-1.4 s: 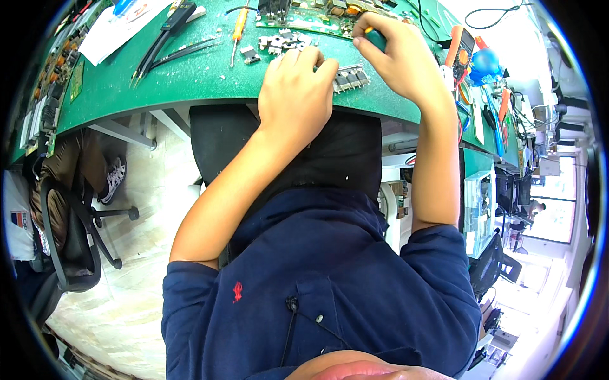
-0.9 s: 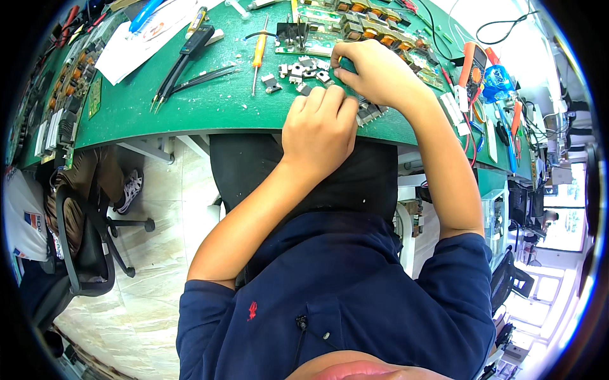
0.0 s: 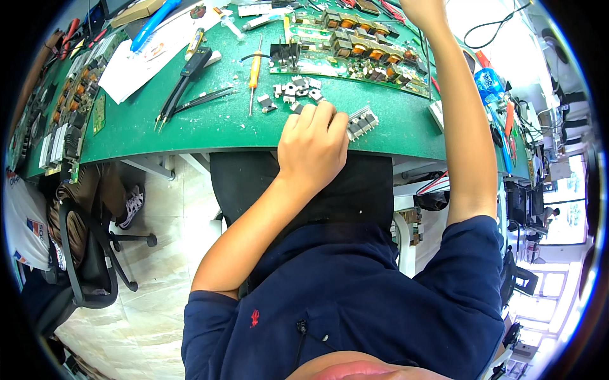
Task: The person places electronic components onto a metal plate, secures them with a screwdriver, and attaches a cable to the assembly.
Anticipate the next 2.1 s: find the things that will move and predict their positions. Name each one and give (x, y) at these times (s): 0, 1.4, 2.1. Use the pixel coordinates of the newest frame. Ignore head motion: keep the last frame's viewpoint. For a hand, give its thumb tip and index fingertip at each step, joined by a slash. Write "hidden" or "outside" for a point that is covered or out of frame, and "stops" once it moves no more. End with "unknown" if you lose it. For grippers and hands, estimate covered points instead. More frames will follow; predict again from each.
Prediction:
right hand: outside (512, 18)/(484, 24) (508, 13)/(482, 18)

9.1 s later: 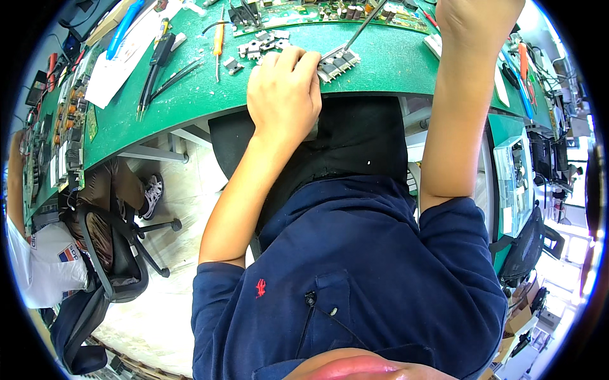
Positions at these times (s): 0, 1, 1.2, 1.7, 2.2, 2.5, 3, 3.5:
green-handled screwdriver: hidden (378, 3) (382, 1) outside outside outside outside outside

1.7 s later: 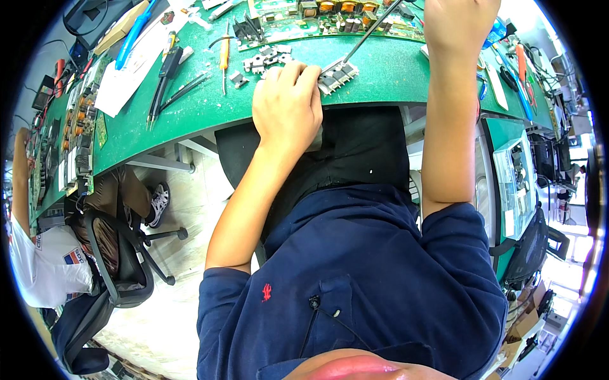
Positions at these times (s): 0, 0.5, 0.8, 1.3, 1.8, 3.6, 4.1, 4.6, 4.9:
green-handled screwdriver: (386, 13) (378, 9) (384, 9) (381, 5) (391, 3) (382, 1) (386, 2) outside (431, 7)

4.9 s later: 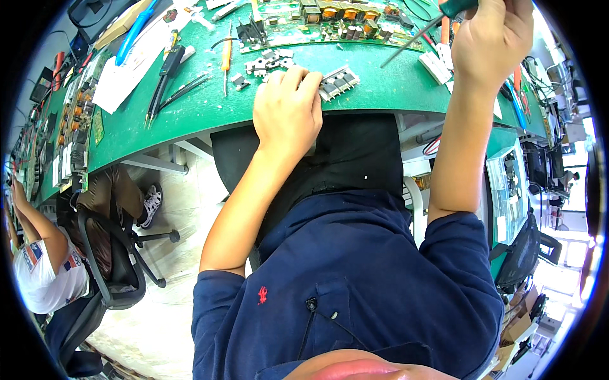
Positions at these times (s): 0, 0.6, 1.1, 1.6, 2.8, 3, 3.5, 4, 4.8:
green-handled screwdriver: (436, 20) (349, 30) outside outside (403, 63) (396, 67) (393, 60) stops
left hand: (314, 90)/(318, 79) (316, 90)/(318, 79) (314, 90)/(319, 80) (317, 91)/(321, 80) (311, 83)/(311, 80) (307, 83)/(311, 79) (311, 102)/(313, 82) (318, 111)/(317, 89) (325, 108)/(326, 92)

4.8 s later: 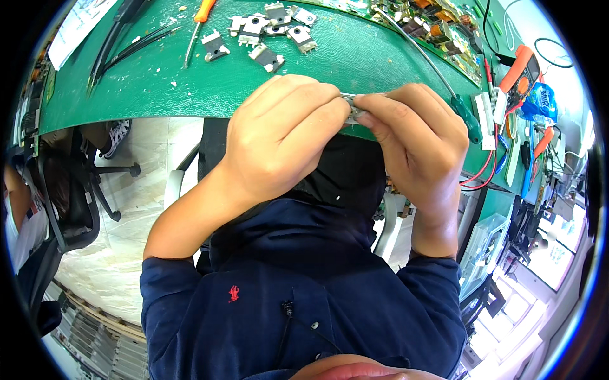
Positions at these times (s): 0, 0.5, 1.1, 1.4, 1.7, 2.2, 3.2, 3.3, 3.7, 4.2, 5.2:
metal heatsink plate with transistors: (354, 108) (361, 114) (353, 114) (353, 115) (353, 111) (351, 123) (353, 111) (355, 113) (360, 121) (365, 120) (361, 117)
left hand: (331, 115)/(341, 102) (335, 121)/(345, 104) (336, 129)/(342, 119) (340, 123)/(346, 118) (340, 122)/(345, 114) (332, 133)/(333, 126) (333, 124)/(336, 118) (332, 123)/(335, 117) (326, 124)/(335, 120) (328, 123)/(335, 118) (328, 122)/(330, 119)
right hand: (360, 118)/(366, 103) (360, 120)/(366, 105) (362, 134)/(362, 118) (366, 129)/(363, 115) (362, 127)/(362, 116) (361, 150)/(359, 131) (358, 131)/(361, 113) (357, 137)/(361, 115) (356, 138)/(358, 114) (375, 143)/(383, 95) (374, 139)/(394, 121)

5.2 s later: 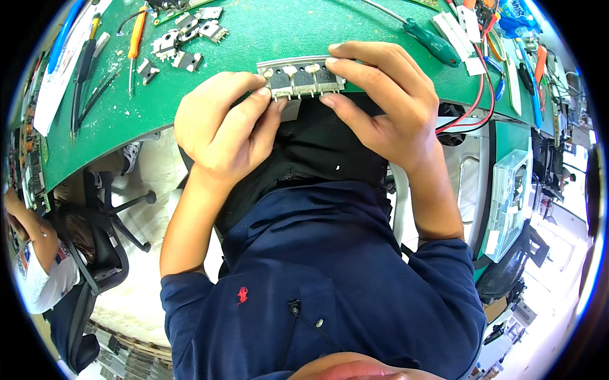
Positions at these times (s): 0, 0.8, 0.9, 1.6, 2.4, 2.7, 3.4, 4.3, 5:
left hand: (273, 96)/(265, 91) (290, 93)/(298, 81) (289, 94)/(297, 82) (285, 96)/(293, 81) (290, 92)/(299, 81) (289, 95)/(299, 79) (278, 95)/(289, 80) (282, 93)/(289, 80) (283, 93)/(297, 77)
right hand: (327, 95)/(333, 66) (326, 100)/(323, 74) (325, 101)/(323, 75) (323, 99)/(326, 78) (336, 94)/(331, 76) (324, 89)/(328, 71) (347, 67)/(362, 47) (475, 44)/(481, 50) unknown

